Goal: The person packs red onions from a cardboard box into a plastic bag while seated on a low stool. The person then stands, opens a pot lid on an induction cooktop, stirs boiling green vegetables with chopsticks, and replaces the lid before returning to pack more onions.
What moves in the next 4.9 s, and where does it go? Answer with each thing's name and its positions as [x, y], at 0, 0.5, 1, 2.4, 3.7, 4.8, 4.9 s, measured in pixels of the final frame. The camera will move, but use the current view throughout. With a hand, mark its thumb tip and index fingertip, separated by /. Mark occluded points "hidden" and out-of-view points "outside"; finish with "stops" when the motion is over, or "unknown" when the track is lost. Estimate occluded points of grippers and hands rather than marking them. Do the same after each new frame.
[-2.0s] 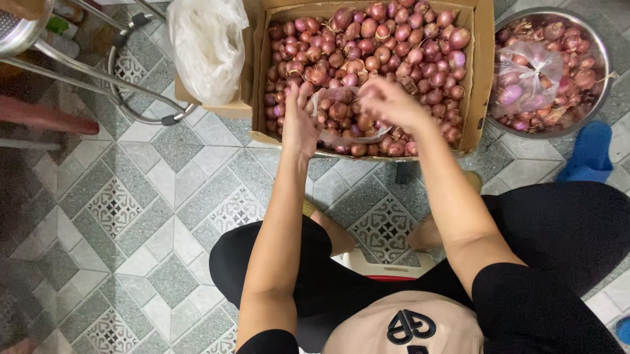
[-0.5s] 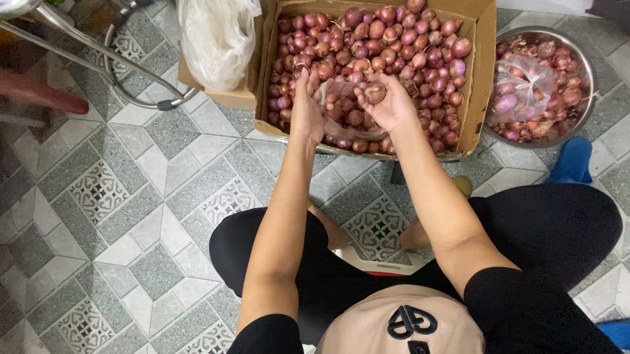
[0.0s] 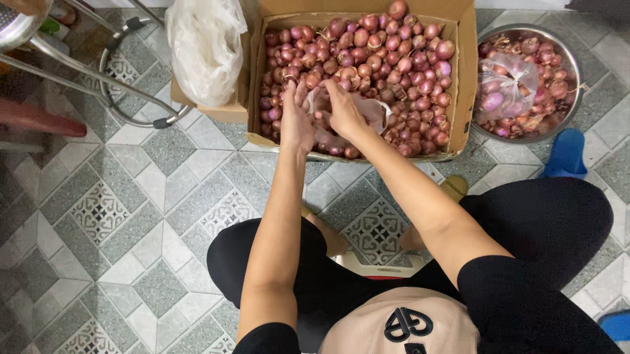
clear plastic bag of onions: [346, 118] [346, 119] [348, 114] [348, 113] [343, 118] [370, 111] [385, 103]
small red onion: hidden hidden hidden [414, 89] [381, 95] hidden hidden
left hand: [288, 83]/[305, 79] [289, 85]/[307, 79] [291, 83]/[307, 80] [290, 82]/[307, 80] [287, 83]/[303, 79] [350, 63]/[351, 51] [372, 54]/[376, 42]
right hand: [321, 110]/[323, 85] [420, 73]/[421, 69] [419, 102]/[414, 90] [404, 95]/[410, 85] [372, 82]/[370, 84] [406, 75]/[408, 81] [428, 66]/[428, 71]

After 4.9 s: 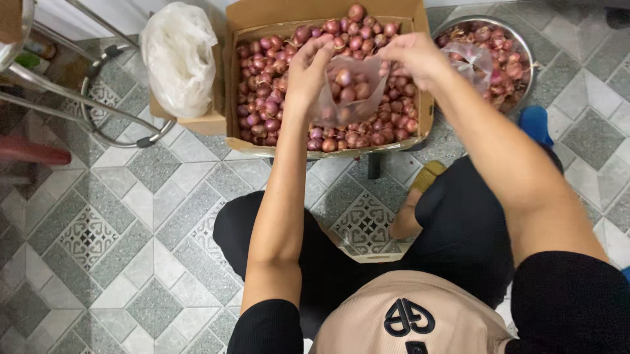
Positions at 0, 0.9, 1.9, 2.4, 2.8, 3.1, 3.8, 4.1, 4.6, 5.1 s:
clear plastic bag of onions: [348, 90] [379, 81] [380, 78] [388, 74] [385, 75] [380, 78] [386, 74] [387, 75] [381, 75] [382, 79]
left hand: [328, 46]/[332, 36] [337, 31]/[356, 27] [324, 37]/[347, 33] [327, 36]/[347, 34] [327, 35]/[347, 34] [327, 35]/[344, 35] [325, 37]/[346, 36] stops
right hand: [382, 53]/[383, 58] [392, 78]/[388, 75] [403, 59]/[396, 66] [383, 132]/[380, 132] [382, 129]/[383, 125] [420, 48]/[393, 48] [359, 137]/[361, 132] [362, 139]/[360, 141] [379, 84]/[374, 77] [397, 89]/[400, 73]

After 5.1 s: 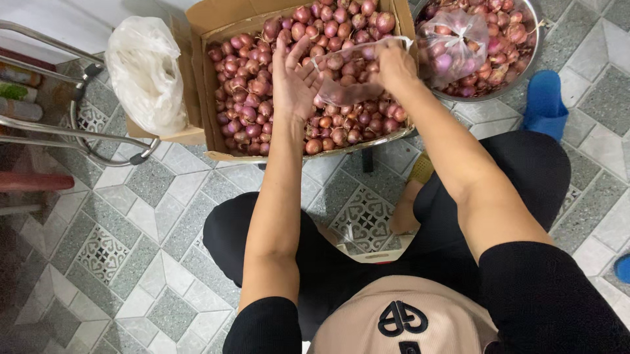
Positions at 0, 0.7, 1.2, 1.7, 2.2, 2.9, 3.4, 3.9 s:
clear plastic bag of onions: [354, 73] [353, 72] [354, 73] [356, 73] [351, 73] [343, 103] [341, 107] [352, 104]
left hand: [277, 45]/[306, 38] [277, 45]/[304, 37] [277, 42]/[306, 36] [284, 42]/[307, 37] [315, 42]/[323, 36] [339, 81]/[337, 76] [330, 85]/[327, 83] [334, 86]/[342, 77]
right hand: [376, 78]/[378, 59] [369, 53]/[367, 48] [362, 57]/[361, 58] [392, 40]/[412, 5] [369, 46]/[372, 48] [342, 58]/[341, 55] [339, 67]/[344, 65] [340, 68]/[341, 66]

